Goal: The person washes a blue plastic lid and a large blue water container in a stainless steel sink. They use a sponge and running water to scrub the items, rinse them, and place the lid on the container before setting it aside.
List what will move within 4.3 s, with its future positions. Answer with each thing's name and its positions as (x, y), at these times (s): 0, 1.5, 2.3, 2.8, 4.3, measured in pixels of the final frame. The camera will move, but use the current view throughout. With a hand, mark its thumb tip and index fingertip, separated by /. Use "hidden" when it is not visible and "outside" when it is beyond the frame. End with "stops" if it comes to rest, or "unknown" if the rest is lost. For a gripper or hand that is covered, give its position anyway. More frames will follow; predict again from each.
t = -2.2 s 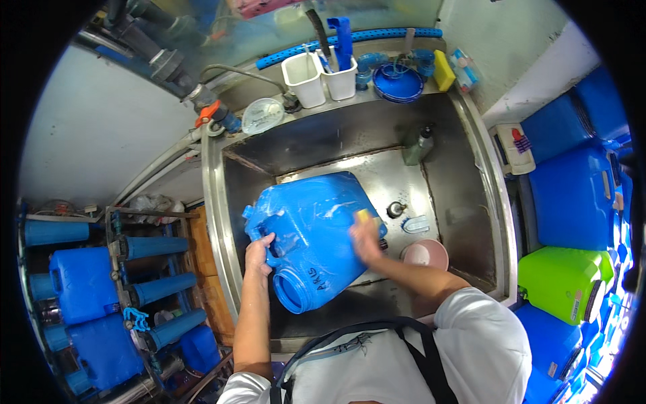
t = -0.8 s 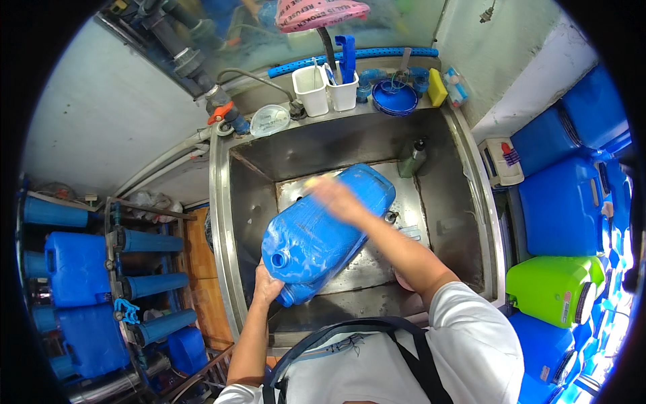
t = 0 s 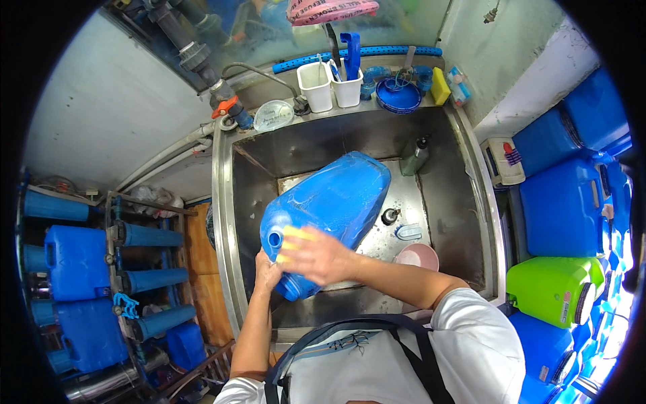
large blue water container: (325, 217) (315, 218) (318, 228) (327, 230) (330, 228)
yellow scrub sponge: (290, 242) (291, 234) (318, 208) (317, 201) (333, 271)
left hand: (288, 255)/(282, 242) (280, 254)/(278, 247) (289, 269)/(299, 269) (312, 264)/(292, 250) (322, 203)/(312, 189)
right hand: (305, 270)/(286, 262) (304, 238)/(292, 224) (322, 225)/(310, 221) (314, 218)/(306, 205) (342, 276)/(330, 273)

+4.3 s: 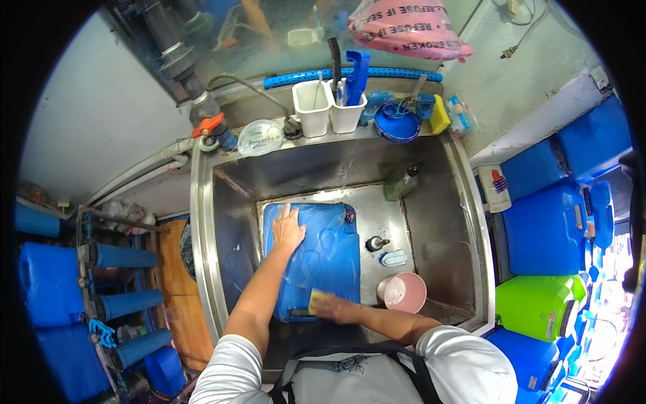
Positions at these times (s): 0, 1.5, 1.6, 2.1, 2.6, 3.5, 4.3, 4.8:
large blue water container: (315, 258) (304, 289) (303, 292) (307, 304) (306, 302) (319, 298) (317, 301) (300, 283)
yellow scrub sponge: (318, 301) (362, 255) (370, 276) (295, 290) (342, 261) hidden (366, 244) (371, 253)
left hand: (306, 231)/(295, 216) (308, 278)/(286, 265) (309, 281)/(287, 267) (316, 302)/(271, 263) (323, 306)/(277, 270) (341, 319)/(328, 296) (337, 316)/(326, 291) (341, 260)/(317, 230)
right hand: (328, 305)/(315, 303) (368, 249)/(370, 243) (366, 265)/(368, 258) (318, 266)/(307, 254) (340, 245)/(332, 234) (253, 270)/(243, 269) (375, 228)/(364, 221) (360, 221)/(356, 215)

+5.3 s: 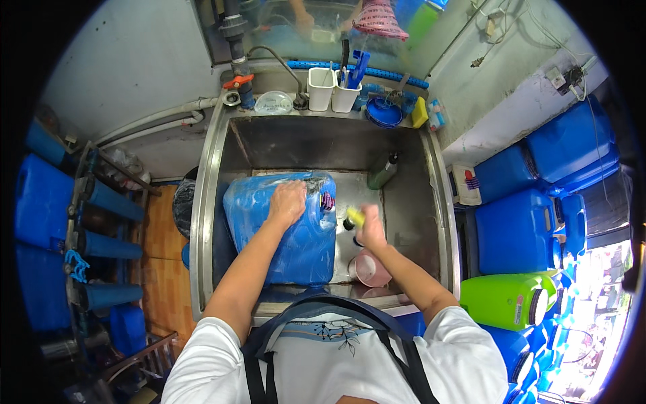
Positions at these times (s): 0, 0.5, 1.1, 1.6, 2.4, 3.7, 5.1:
yellow scrub sponge: (355, 216) (332, 221) (372, 267) (364, 268) stops
small metal knife: hidden hidden hidden hidden (343, 202) (345, 206) (334, 217)
left hand: (303, 191)/(303, 185) (306, 197)/(305, 188) (309, 197)/(306, 187) (317, 226)/(311, 187) (309, 229)/(306, 189) (308, 229)/(308, 193) (311, 223)/(308, 187)
right hand: (356, 226)/(353, 208) (333, 220)/(335, 213) (374, 261)/(370, 254) (436, 202)/(439, 197) (348, 205)/(350, 205) (341, 207)/(347, 213) (327, 215)/(333, 224)

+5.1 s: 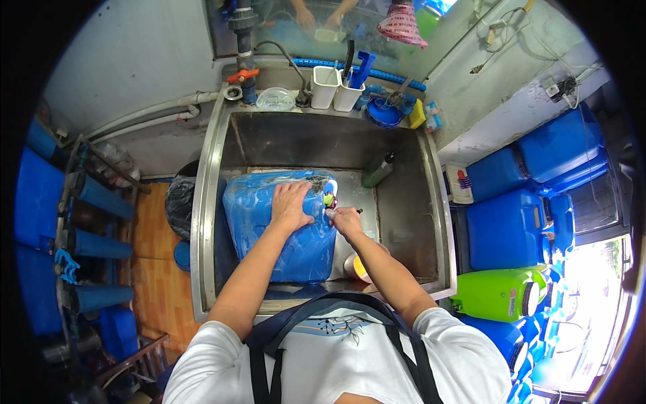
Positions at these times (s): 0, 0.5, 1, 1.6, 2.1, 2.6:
purple striped plastic seal: (331, 206) (336, 213) (355, 192) (324, 191) (254, 160) hidden
small metal knife: (332, 214) (339, 208) (370, 192) (359, 195) (349, 199) (348, 200)
left hand: (311, 220)/(310, 184) (314, 216)/(312, 181) (321, 224)/(318, 185) (318, 201)/(320, 183) (257, 164)/(252, 156) (171, 179)/(161, 166)
right hand: (326, 212)/(331, 222) (331, 208)/(336, 215) (363, 192)/(365, 195) (330, 195)/(335, 193) (338, 202)/(341, 199) (338, 201)/(341, 199)

